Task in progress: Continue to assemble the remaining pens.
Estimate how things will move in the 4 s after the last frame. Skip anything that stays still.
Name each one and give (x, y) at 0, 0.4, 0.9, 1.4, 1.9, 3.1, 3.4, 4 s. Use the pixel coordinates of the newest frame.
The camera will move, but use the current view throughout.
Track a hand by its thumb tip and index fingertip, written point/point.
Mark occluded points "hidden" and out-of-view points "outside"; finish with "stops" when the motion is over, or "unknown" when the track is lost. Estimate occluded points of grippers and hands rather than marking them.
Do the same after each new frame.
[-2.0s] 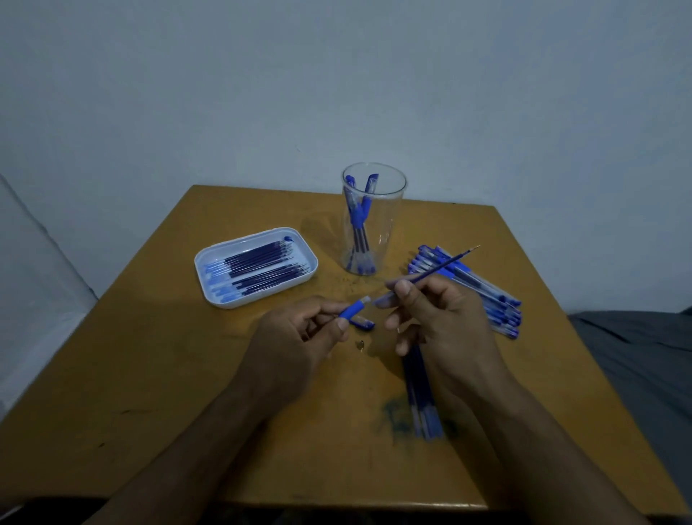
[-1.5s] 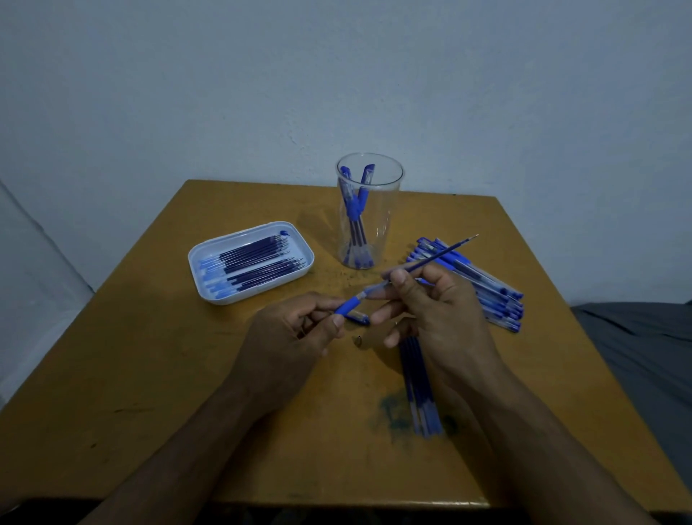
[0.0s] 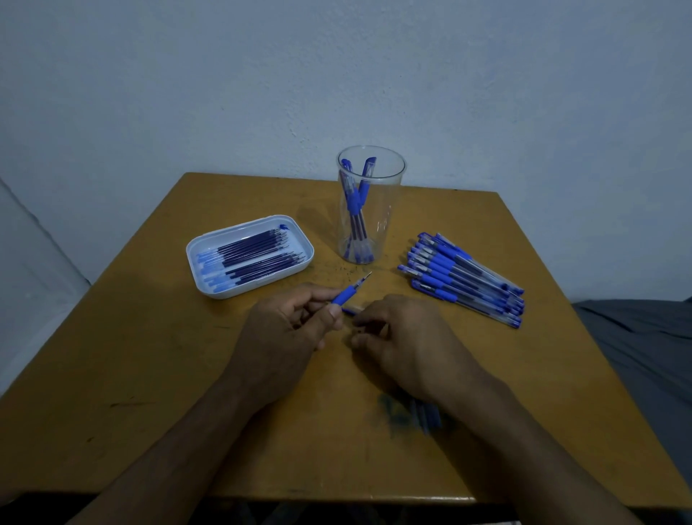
clear pen with blue grip: (324, 312) (329, 317) (331, 322) (333, 324) (331, 322) (306, 300) (310, 298) (328, 308)
small metal pen tip: hidden (391, 283) (383, 294) (375, 307) (372, 304) (339, 259) (344, 262) (370, 284)
clear and blue pen cap: (351, 311) (351, 311) (351, 311) (351, 311) (351, 311) (354, 310) (367, 300) (386, 276)
left hand: (335, 307)/(344, 291) (339, 315)/(350, 299) (343, 322)/(356, 301) (347, 328)/(358, 303) (345, 324)/(355, 302) (317, 292)/(317, 272) (320, 297)/(323, 273) (338, 311)/(344, 282)
right hand: (350, 335)/(348, 320) (395, 277)/(391, 281) (389, 292)/(382, 288) (377, 291)/(381, 312) (377, 287)/(373, 297) (354, 311)/(360, 302) (358, 299)/(360, 294) (399, 269)/(401, 260)

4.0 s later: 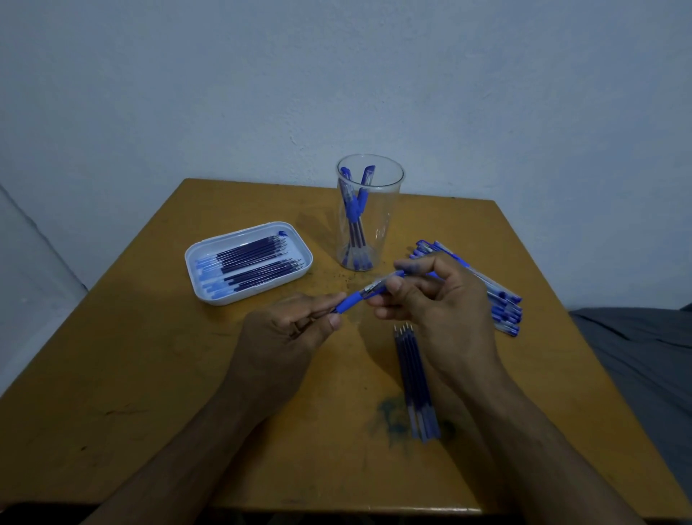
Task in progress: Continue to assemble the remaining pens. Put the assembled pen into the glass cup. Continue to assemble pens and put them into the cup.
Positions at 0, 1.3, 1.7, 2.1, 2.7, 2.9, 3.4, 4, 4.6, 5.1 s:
clear pen with blue grip: (327, 315) (353, 304) (418, 211) (404, 122) (359, 217) stops
clear and blue pen cap: (384, 284) (400, 276) (483, 167) (447, 53) (368, 173) stops
clear pen with blue grip: hidden hidden hidden hidden hidden hidden hidden (416, 257) (342, 318) (325, 329)
clear and blue pen cap: hidden hidden hidden hidden hidden hidden hidden (407, 254) (365, 293) (368, 304)
left hand: (336, 318)/(343, 290) (333, 309)/(341, 277) (358, 314)/(355, 277) (360, 315)/(354, 281) (360, 314)/(353, 279) (359, 314)/(352, 275) (359, 315)/(352, 280) (359, 316)/(352, 281) (348, 311)/(350, 310) (347, 321)/(350, 342)
right hand: (397, 277)/(399, 268) (393, 280)/(401, 266) (474, 167)/(488, 146) (438, 65)/(442, 34) (369, 163)/(369, 171) (371, 164)/(368, 174) (400, 273)/(404, 263) (397, 252)/(404, 250) (364, 288)/(357, 291) (358, 310)/(359, 307)

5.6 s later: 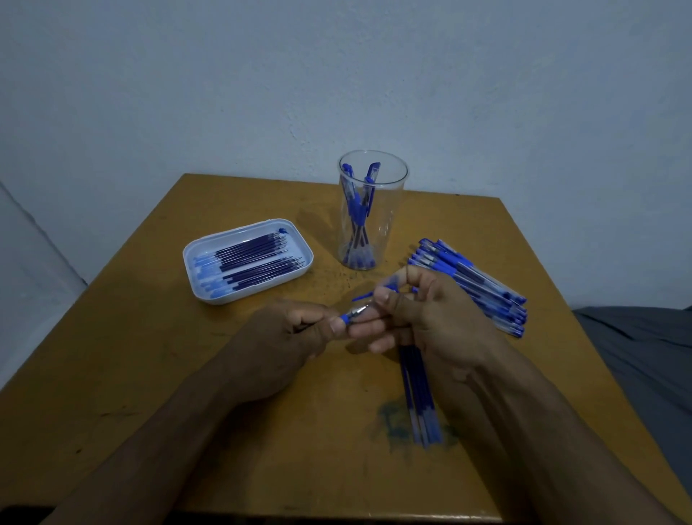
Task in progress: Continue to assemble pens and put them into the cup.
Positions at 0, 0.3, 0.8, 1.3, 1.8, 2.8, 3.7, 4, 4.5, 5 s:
clear pen with blue grip: (319, 327) (300, 313) (307, 321) (315, 334) (321, 336) (319, 334) (319, 333) (318, 333) (309, 318) (314, 324)
clear and blue pen cap: (381, 289) (379, 290) (349, 327) stops
small metal pen tip: (361, 310) (332, 281) (346, 293) (362, 309) (363, 324) (360, 320) (364, 313) (368, 305) (358, 327) (348, 346)
left hand: (341, 318)/(350, 342) (316, 296)/(331, 297) (325, 312)/(336, 303) (341, 329)/(351, 312) (340, 336)/(353, 319) (340, 329)/(351, 325) (338, 330)/(348, 322) (337, 327)/(348, 322) (324, 309)/(331, 306) (332, 320)/(339, 312)
right hand: (375, 291)/(375, 292) (383, 288)/(377, 284) (358, 323)/(350, 319) (374, 277)/(369, 316) (359, 306)/(366, 329) (362, 301)/(368, 324) (362, 321)/(356, 304) (373, 301)/(370, 304) (340, 339)/(340, 334) (345, 319)/(344, 318)

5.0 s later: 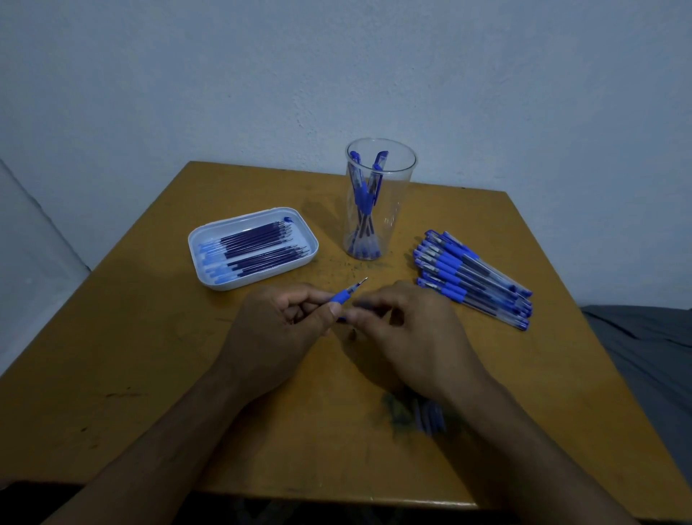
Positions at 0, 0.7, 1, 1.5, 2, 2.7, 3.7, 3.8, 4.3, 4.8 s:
clear pen with blue grip: (319, 311) (321, 314) (320, 312) (322, 312) (323, 313) (265, 275) (124, 235) (136, 234) (260, 262) (334, 305)
blue ink refill: (327, 305) (389, 273) (441, 328) (444, 370) (437, 374) hidden hidden hidden hidden hidden
blue ink refill: hidden hidden hidden hidden hidden hidden hidden hidden (319, 274) (422, 247)
left hand: (337, 307)/(345, 299) (338, 310)/(345, 310) (336, 308)/(342, 311) (340, 308)/(344, 312) (340, 309)/(345, 313) (281, 260)/(286, 265) (135, 215)/(140, 218) (145, 216)/(152, 218) (280, 252)/(282, 251) (349, 300)/(357, 301)
right hand: (350, 307)/(349, 306) (414, 260)/(406, 260) (437, 287)/(434, 300) (430, 327)/(426, 337) (427, 329)/(421, 336) (353, 299)/(367, 284) (247, 255)/(243, 247) (241, 249)/(237, 236) (319, 259)/(306, 251) (401, 264)/(400, 280)

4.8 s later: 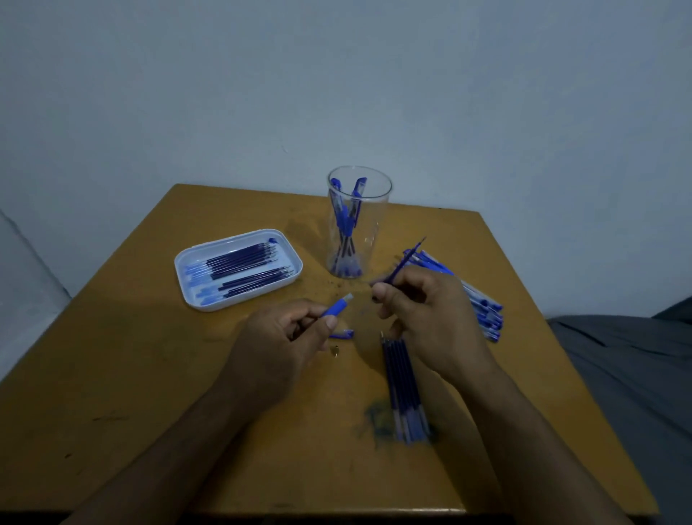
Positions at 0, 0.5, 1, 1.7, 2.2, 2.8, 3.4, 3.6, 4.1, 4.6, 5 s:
clear pen with blue grip: (318, 324) (322, 330) (319, 329) (319, 330) (293, 311) (317, 332) stops
small metal pen tip: (334, 351) (334, 351) (334, 351) (334, 351) (349, 328) (369, 298) (359, 310) stops
blue ink refill: (399, 267) (412, 264) (411, 268) (341, 314) (299, 301) hidden hidden hidden hidden hidden hidden
left hand: (333, 318)/(340, 319) (339, 327)/(348, 320) (336, 326)/(344, 317) (337, 327)/(345, 318) (303, 298)/(312, 299) (338, 330)/(344, 316) (338, 334)/(344, 313) (338, 334)/(345, 315) (339, 333)/(345, 315) (337, 334)/(344, 312) (337, 333)/(340, 312)
right hand: (380, 283)/(380, 298) (394, 272)/(384, 278) (395, 273)/(385, 280) (363, 294)/(358, 303) (336, 347)/(325, 336) (376, 295)/(369, 292) (366, 295)/(372, 329) (362, 311)/(361, 305) (365, 295)/(368, 326) (365, 300)/(360, 303) (364, 302)/(360, 309)

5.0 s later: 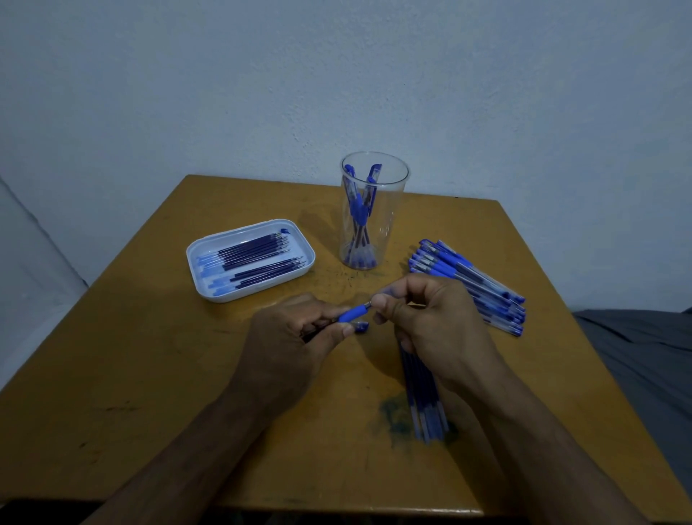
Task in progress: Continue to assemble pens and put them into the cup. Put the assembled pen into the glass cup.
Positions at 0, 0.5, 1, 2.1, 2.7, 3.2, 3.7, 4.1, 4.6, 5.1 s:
clear pen with blue grip: (329, 325) (296, 299) (319, 308) (333, 315) (381, 284) (432, 120) (388, 154) (366, 213) (373, 219) (373, 219)
clear and blue pen cap: (360, 327) (345, 328) (386, 282) (386, 287) (426, 252) outside (414, 68) (379, 156) (392, 171) (392, 171)
small metal pen tip: (373, 304) (328, 258) (362, 274) hidden hidden hidden hidden hidden hidden hidden
left hand: (350, 325)/(353, 303) (307, 290)/(310, 274) (334, 306)/(340, 281) (340, 319)/(351, 287) (330, 292)/(338, 263) (364, 321)/(354, 278) stops
right hand: (378, 293)/(375, 300) (347, 333)/(345, 316) (388, 279)/(400, 265) (384, 289)/(388, 279) (403, 257)/(426, 234) (454, 76)/(467, 25) (401, 105)/(395, 76) (378, 159)/(382, 160) (421, 230)/(418, 237) (425, 292)/(425, 286)

